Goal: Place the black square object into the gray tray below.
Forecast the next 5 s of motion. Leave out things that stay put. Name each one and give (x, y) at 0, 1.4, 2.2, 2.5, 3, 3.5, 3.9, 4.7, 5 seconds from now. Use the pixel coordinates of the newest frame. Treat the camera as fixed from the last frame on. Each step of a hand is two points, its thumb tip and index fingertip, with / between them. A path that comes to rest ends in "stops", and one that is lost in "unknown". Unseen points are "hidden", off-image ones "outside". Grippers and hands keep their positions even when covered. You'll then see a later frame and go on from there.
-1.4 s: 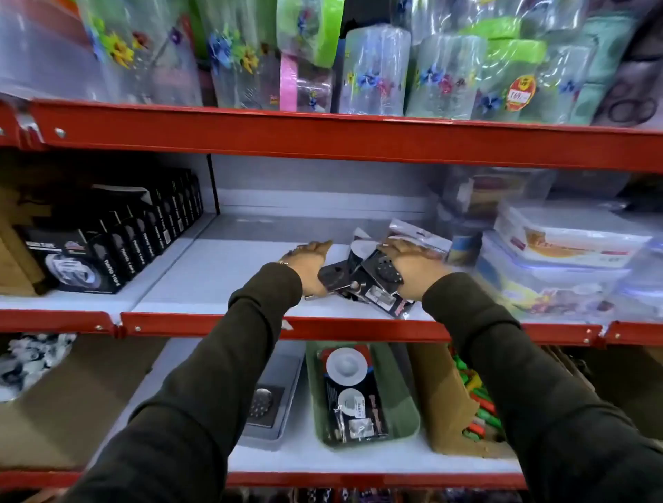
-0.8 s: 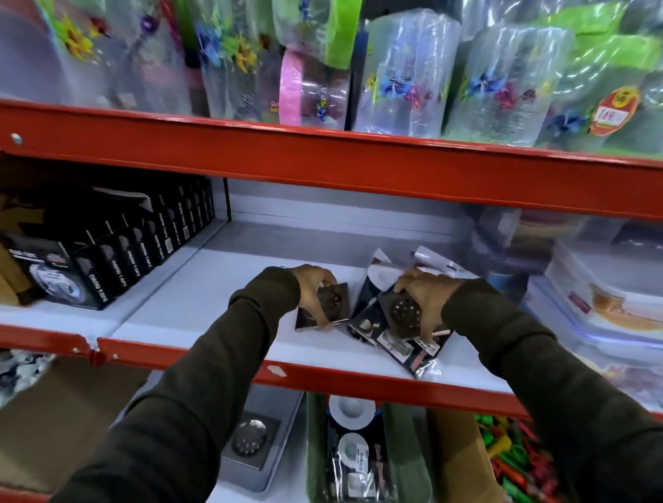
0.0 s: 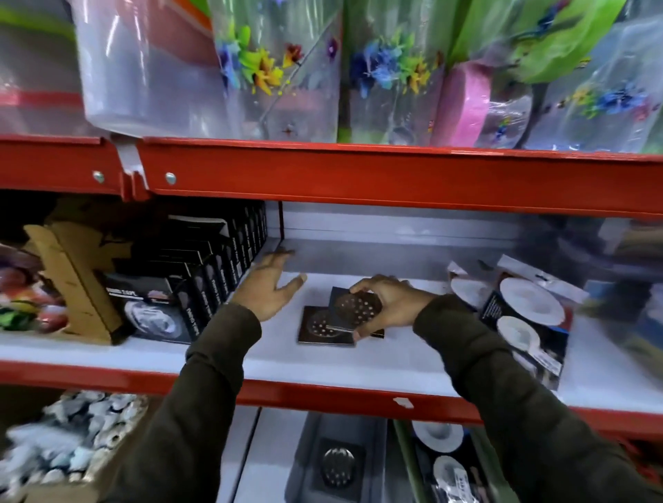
black square drain cover: (321, 326) (321, 326) (321, 326) (321, 326) (321, 326) (321, 326) (321, 326) (321, 330) (324, 354)
black square drain cover: (355, 310) (332, 324) (332, 324) (332, 324) (322, 323) outside (327, 472) (300, 484) (300, 484)
wrapped pack of round white strainers: (526, 316) (498, 311) (516, 330) stops
left hand: (304, 277)/(292, 251) (464, 332)/(443, 321) (480, 352)/(464, 348) (330, 348)/(313, 332) (282, 348)/(268, 301) (281, 348)/(272, 303) (284, 349)/(271, 304) (282, 349)/(272, 306) (274, 345)/(271, 306)
right hand: (352, 338)/(349, 300) (525, 339)/(529, 315) (567, 350)/(581, 318) (440, 339)/(444, 309) (320, 350)/(326, 303) outside/(286, 491) outside/(335, 441) (316, 357)/(332, 316) (317, 396)/(325, 331)

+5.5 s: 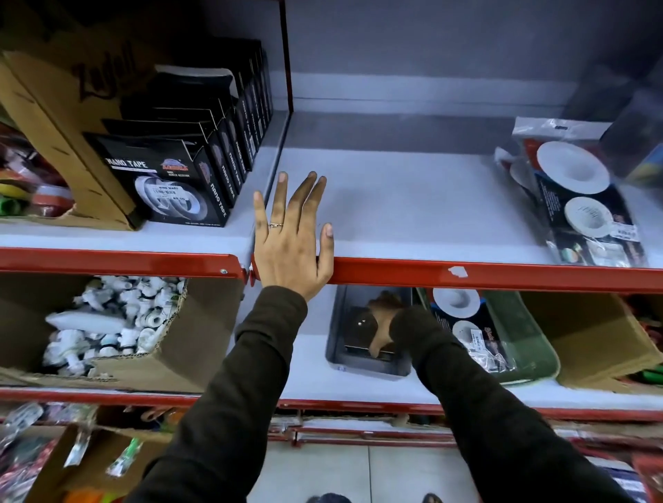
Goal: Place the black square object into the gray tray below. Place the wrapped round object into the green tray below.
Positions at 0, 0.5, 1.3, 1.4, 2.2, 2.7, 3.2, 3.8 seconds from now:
black square drain cover: (368, 332) (369, 335) hidden hidden (402, 351) stops
wrapped pack of round white strainers: (580, 197) (580, 197) (601, 197) (602, 198) (537, 385) (639, 374) (639, 374) hidden
wrapped pack of round white strainers: hidden hidden hidden hidden (591, 216) (591, 216) (636, 221) (535, 364)
left hand: (323, 220)/(311, 179) (324, 223)/(317, 190) (572, 219)/(558, 215) (576, 228)/(564, 225) (502, 438)/(512, 437) (562, 314)/(557, 287) (599, 230)/(582, 221) (514, 422)/(514, 406)
right hand: (370, 356)/(370, 314) (360, 335)/(372, 331) (637, 219)/(620, 218) (629, 239)/(629, 240) (584, 424)/(572, 406) outside outside (586, 418)/(569, 400)

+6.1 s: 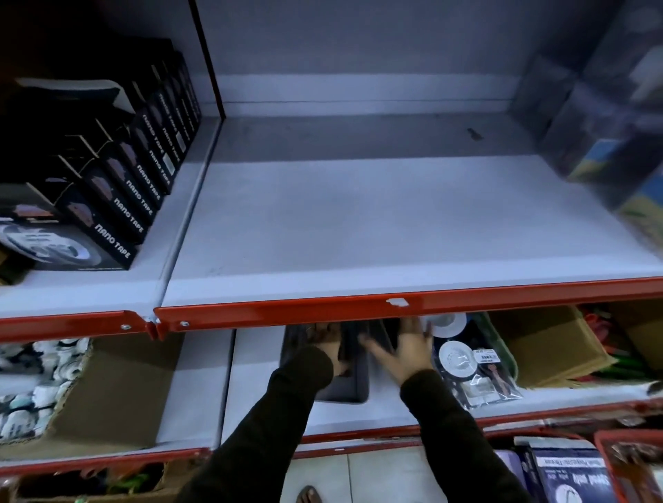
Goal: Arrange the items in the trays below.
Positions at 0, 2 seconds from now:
left hand: (349, 357)/(337, 323) (422, 312)/(408, 314)
right hand: (361, 338)/(392, 313) (451, 302)/(465, 311)

